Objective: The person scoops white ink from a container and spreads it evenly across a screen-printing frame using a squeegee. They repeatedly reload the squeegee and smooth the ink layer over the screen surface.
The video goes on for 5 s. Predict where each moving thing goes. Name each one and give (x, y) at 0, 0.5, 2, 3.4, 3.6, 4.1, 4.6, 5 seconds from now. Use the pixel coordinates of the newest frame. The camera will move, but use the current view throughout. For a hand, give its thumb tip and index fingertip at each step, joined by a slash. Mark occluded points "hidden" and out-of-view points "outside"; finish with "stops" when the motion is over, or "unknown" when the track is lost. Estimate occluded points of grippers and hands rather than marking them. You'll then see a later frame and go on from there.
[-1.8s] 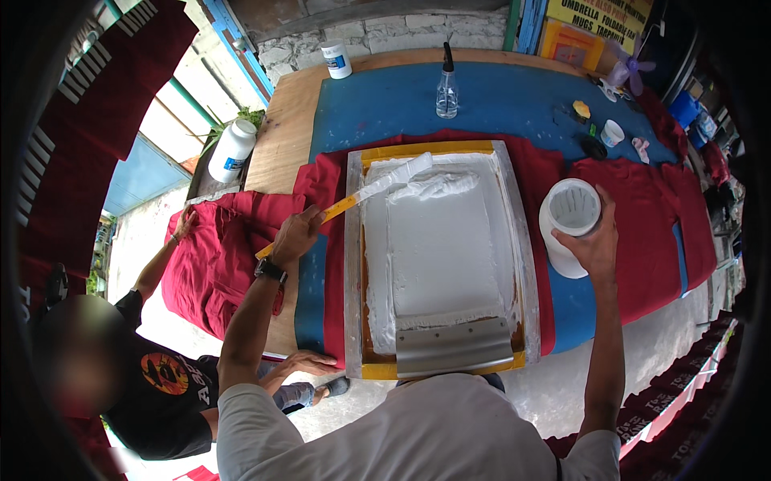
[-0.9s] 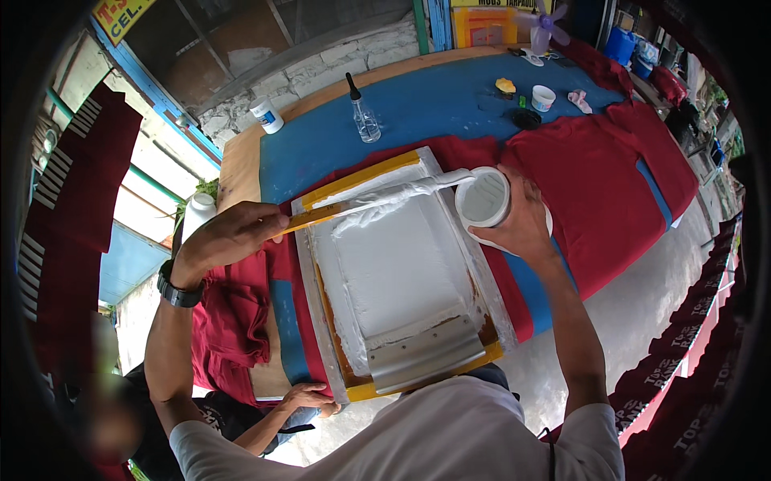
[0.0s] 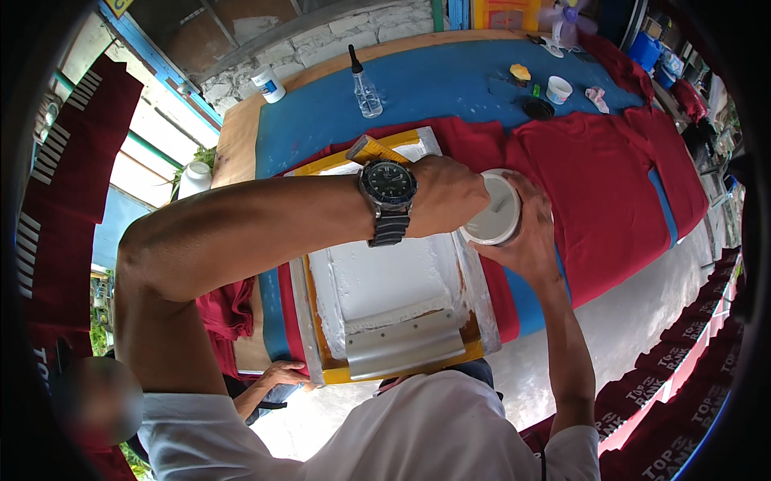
yellow ruler used as ink stick: (383, 152) (458, 206) (282, 227) (272, 234) (283, 217) (384, 170) (416, 124) (468, 41)
large white ink jar: (493, 214) (492, 211) (507, 202) (506, 201) (499, 199) (494, 196) (496, 200) (505, 154)
left hand: (452, 206)/(450, 204) (457, 199)/(432, 209) (240, 256)/(242, 262) (240, 270)/(243, 278) (226, 260)/(232, 269) (355, 164)/(339, 172) (495, 162)/(479, 152) (493, 167)/(452, 113)
right hand: (475, 239)/(508, 176) (474, 236)/(504, 175) (484, 216)/(519, 156) (484, 217)/(519, 156) (480, 219)/(512, 157) (470, 221)/(505, 160) (496, 215)/(528, 148) (531, 132)/(538, 79)

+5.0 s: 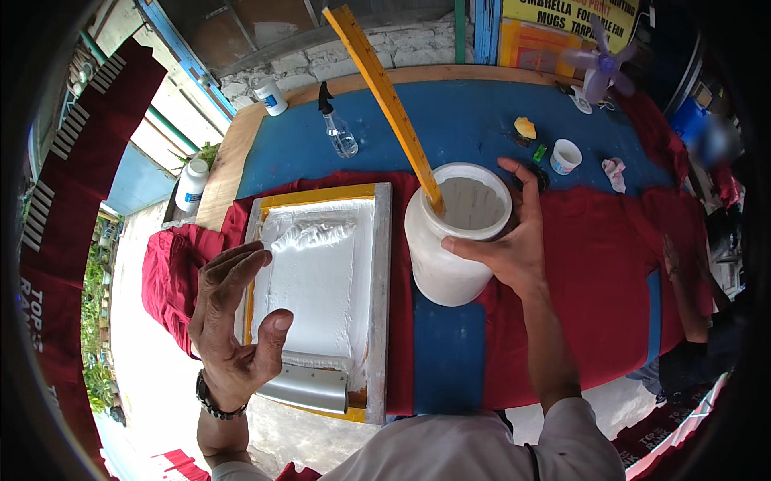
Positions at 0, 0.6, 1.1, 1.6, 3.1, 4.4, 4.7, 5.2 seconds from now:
yellow ruler used as ink stick: (393, 111) (379, 47) (382, 55) (382, 55) hidden hidden hidden hidden
large white ink jar: (453, 236) (422, 118) (427, 128) stops
left hand: (295, 314)/(259, 256) (272, 395)/(264, 380) (312, 362)/(306, 345) (352, 354)/(345, 331) (329, 366)/(336, 348) (314, 423)/(313, 417) (322, 426)/(321, 420) (332, 423)/(330, 417)
right hand: (443, 243)/(495, 161) (404, 104)/(438, 63) (483, 165)/(511, 120) (508, 173)/(522, 133) (553, 357)/(553, 350) outside outside outside

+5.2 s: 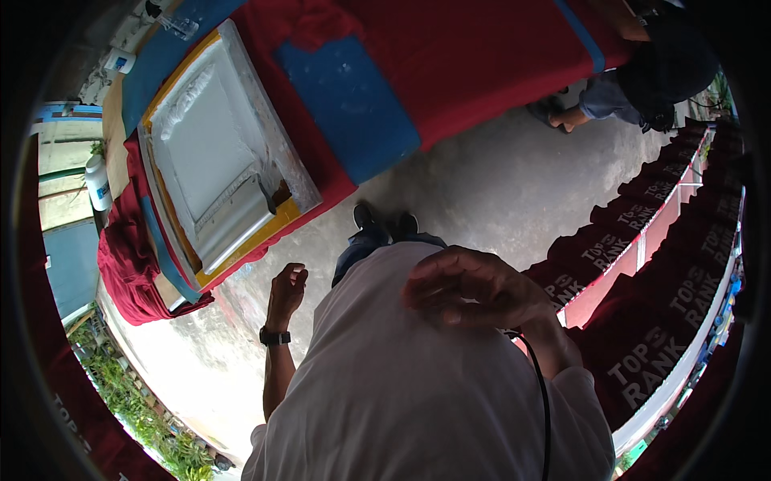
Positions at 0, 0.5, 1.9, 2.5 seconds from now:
left hand: (304, 270)/(302, 267) (304, 269)/(301, 265) (268, 280)/(258, 258) (238, 234)/(229, 202)
right hand: (443, 324)/(414, 280) (462, 301)/(422, 261) (449, 232)/(453, 207) (307, 211)/(307, 151)

